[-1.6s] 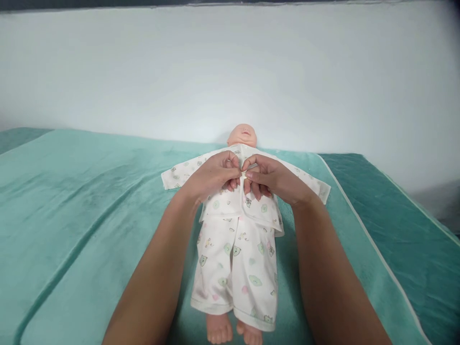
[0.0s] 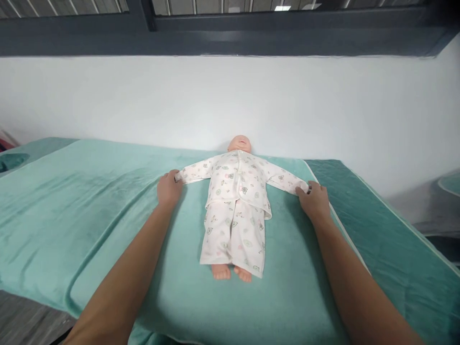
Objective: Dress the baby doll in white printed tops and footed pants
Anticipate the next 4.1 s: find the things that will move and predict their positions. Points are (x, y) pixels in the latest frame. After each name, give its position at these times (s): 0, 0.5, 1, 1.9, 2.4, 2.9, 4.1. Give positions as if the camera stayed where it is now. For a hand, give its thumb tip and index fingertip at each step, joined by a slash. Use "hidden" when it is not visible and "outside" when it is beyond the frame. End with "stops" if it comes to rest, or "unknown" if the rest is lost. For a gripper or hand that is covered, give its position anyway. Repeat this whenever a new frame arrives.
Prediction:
left hand: (181, 181)/(180, 172) (173, 174)/(175, 168) (171, 189)/(172, 180) (174, 196)/(174, 187) (172, 197)/(174, 189) (174, 195)/(176, 190) (174, 195)/(178, 192)
right hand: (298, 189)/(306, 183) (297, 190)/(302, 181) (235, 280)/(222, 274) (257, 282)/(251, 264) (261, 286)/(263, 285) (251, 279)/(245, 273) (236, 276)/(226, 265)

